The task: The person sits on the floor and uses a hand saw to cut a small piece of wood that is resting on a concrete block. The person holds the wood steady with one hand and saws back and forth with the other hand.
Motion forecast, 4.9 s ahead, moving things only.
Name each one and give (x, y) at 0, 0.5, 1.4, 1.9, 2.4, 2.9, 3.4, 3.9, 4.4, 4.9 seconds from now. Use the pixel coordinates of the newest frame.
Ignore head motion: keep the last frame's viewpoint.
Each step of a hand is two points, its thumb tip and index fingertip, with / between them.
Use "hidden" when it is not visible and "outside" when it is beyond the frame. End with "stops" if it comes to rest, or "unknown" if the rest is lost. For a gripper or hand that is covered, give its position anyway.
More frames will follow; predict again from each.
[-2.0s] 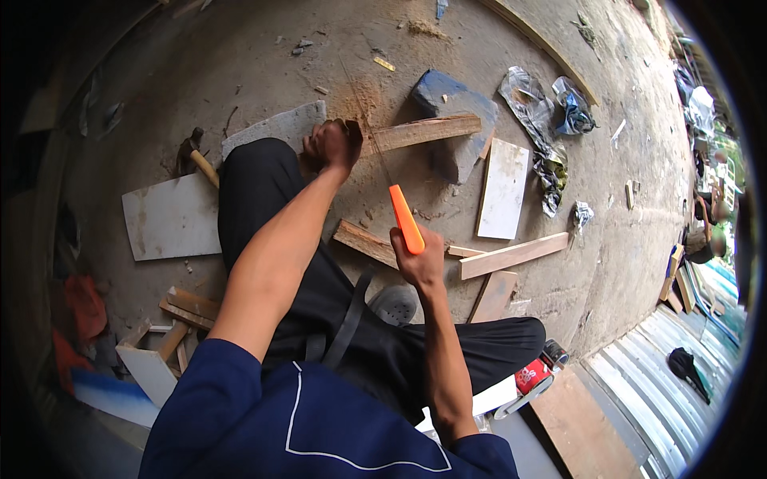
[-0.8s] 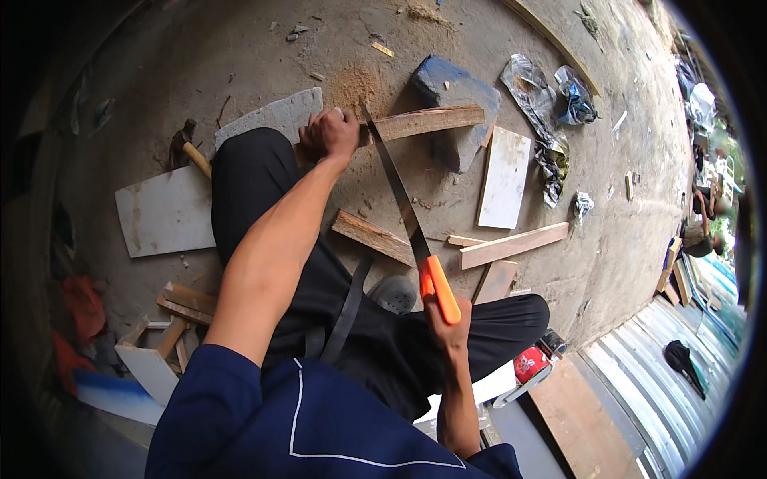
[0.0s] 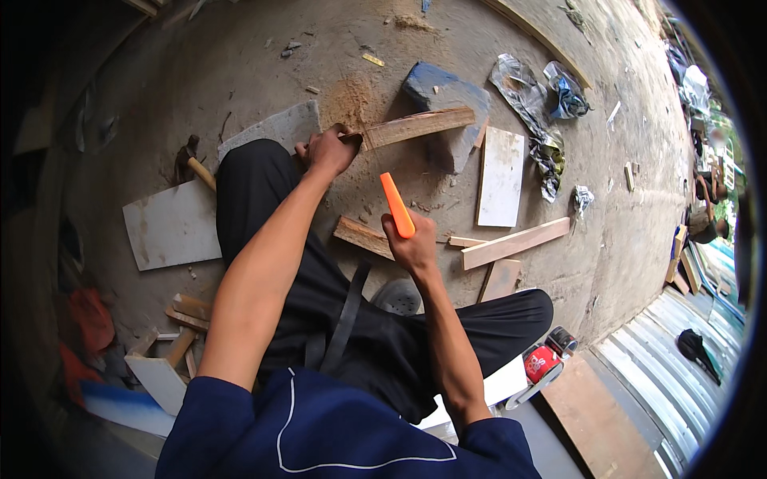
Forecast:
hand saw with orange handle: (382, 168) (373, 171) (400, 196) (432, 227) (374, 152) (377, 151) (383, 183) (378, 166) (398, 205) (403, 215)
left hand: (359, 135)/(347, 134) (353, 141)/(339, 133) (350, 134)/(335, 131) (354, 139)/(343, 134) (361, 137)/(348, 138) (363, 138)/(347, 137) (352, 144)/(342, 136) (349, 150)/(344, 139) (346, 131)/(342, 138) (344, 126)/(337, 134)
right hand: (386, 221)/(390, 219) (378, 228)/(383, 225) (404, 253)/(412, 250) (428, 281)/(433, 278) (379, 201)/(385, 202) (383, 206)/(385, 206) (389, 235)/(392, 235) (385, 218)/(390, 221) (405, 257)/(410, 257) (418, 273)/(420, 274)

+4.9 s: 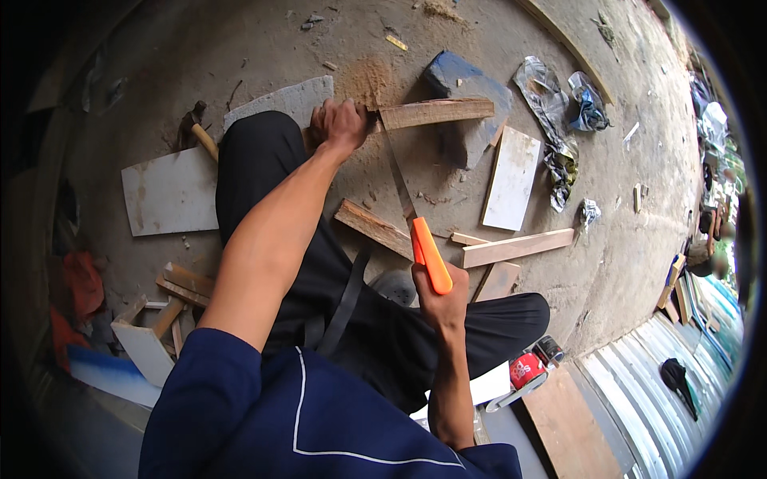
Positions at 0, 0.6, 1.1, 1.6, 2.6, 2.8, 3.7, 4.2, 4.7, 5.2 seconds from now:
hand saw with orange handle: (410, 208) (411, 190) (412, 212) (389, 144) (405, 214) (394, 167) (409, 201) (407, 201) (406, 184) (394, 144)
right hand: (418, 270)/(420, 271) (409, 266)/(415, 263) (411, 267)/(414, 267) (395, 209)/(399, 208) (396, 248)/(402, 244) (389, 228)/(394, 227) (414, 251)/(419, 255) (409, 253)/(416, 259) (411, 242)/(418, 247) (398, 212)/(406, 219)

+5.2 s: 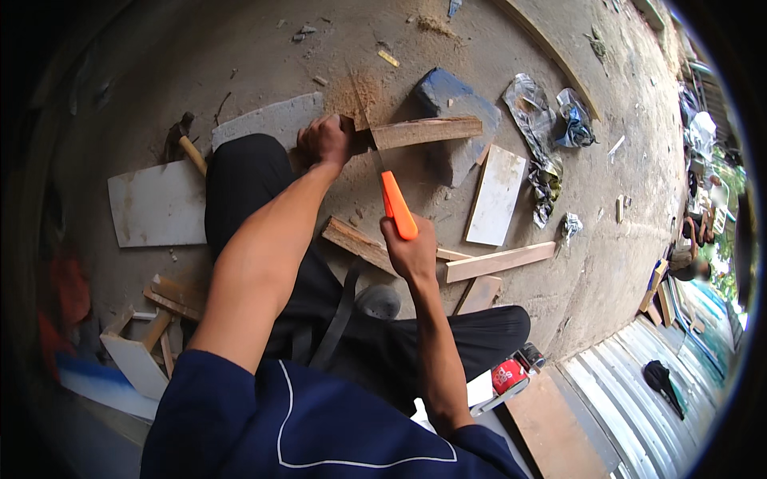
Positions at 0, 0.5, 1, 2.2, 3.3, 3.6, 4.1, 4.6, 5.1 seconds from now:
hand saw with orange handle: (382, 166) (383, 169) (400, 225) (391, 182) (391, 209) (399, 222) (396, 226) (391, 196) (389, 174)
right hand: (386, 234)/(393, 240) (384, 236)/(394, 243) (409, 289)/(415, 290) (398, 246)/(408, 256) (398, 265)/(407, 270) (406, 277)/(415, 284) (405, 284)/(412, 286) (400, 263)/(409, 271) (401, 235)/(410, 245)

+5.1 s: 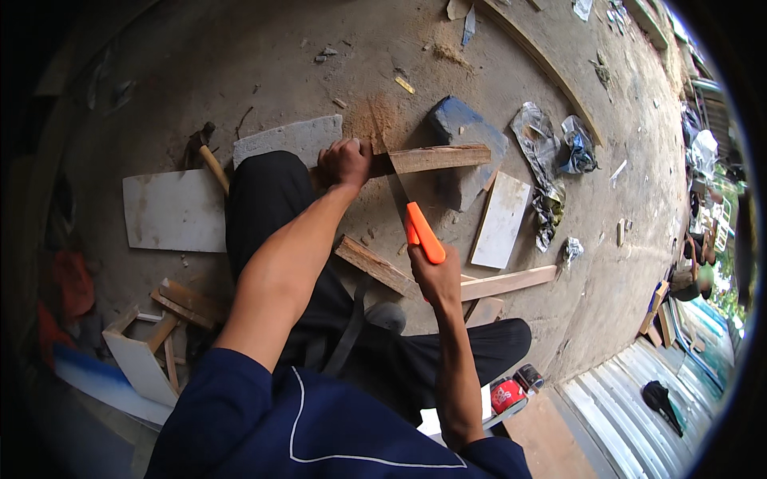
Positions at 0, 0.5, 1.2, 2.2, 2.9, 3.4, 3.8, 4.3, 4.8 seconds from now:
hand saw with orange handle: (403, 198) (403, 203) (409, 244) (401, 212) (415, 255) (414, 259) (410, 254) (407, 255) (403, 226)
right hand: (412, 256)/(419, 265) (407, 260)/(414, 268) (415, 294)/(421, 301) (407, 277)/(413, 284) (423, 308)/(430, 314) (412, 312)/(419, 318) (414, 313)/(420, 318) (408, 308)/(415, 311) (401, 283)/(407, 286)

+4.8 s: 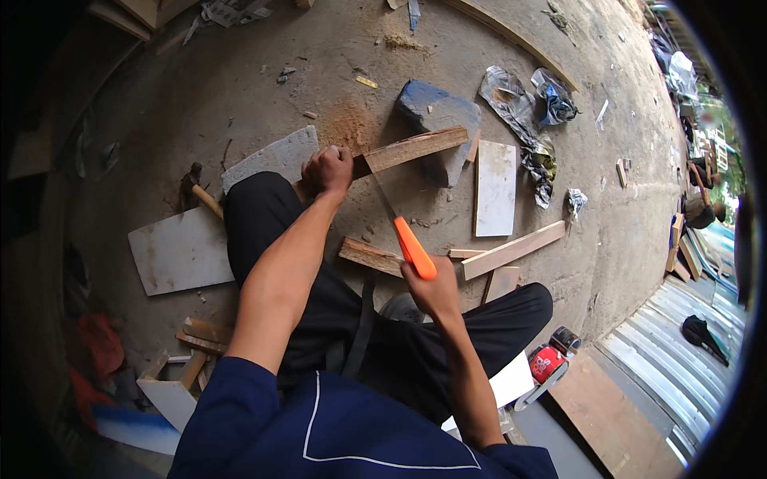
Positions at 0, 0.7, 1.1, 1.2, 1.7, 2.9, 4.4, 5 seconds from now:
hand saw with orange handle: (392, 212) (399, 235) (387, 218) (404, 244) (401, 239) (401, 239) (388, 216) (389, 225)
right hand: (402, 266)/(410, 269) (409, 290)/(419, 291) (401, 278)/(409, 280) (414, 299)/(420, 299) (415, 291)/(423, 297) (416, 294)/(425, 298) (392, 268)/(401, 270) (394, 274)/(405, 280)

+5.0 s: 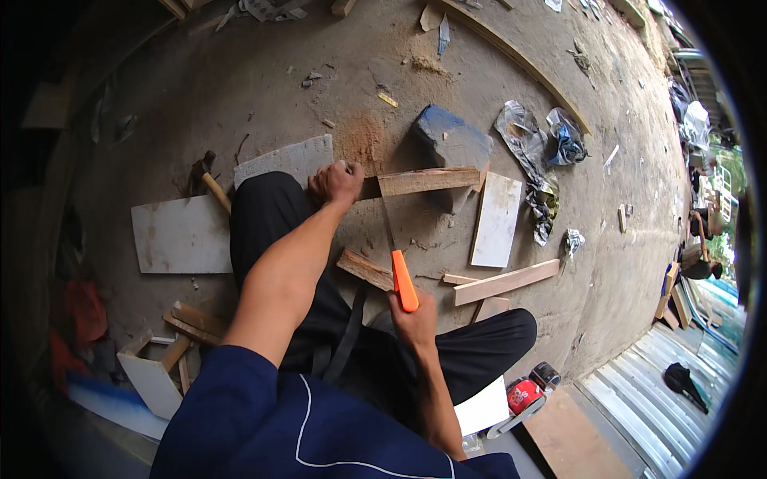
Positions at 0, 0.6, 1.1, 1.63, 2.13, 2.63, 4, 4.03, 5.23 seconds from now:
hand saw with orange handle: (393, 243) (394, 218) (392, 209) (393, 240) (395, 244) (395, 266) (399, 275) (402, 282) (392, 232)
right hand: (391, 291)/(400, 298) (391, 268)/(399, 277) (391, 262)/(399, 270) (390, 292)/(397, 295) (392, 301)/(400, 305) (393, 327)/(399, 329) (396, 331)/(401, 329) (400, 346)/(405, 342) (389, 290)/(396, 295)

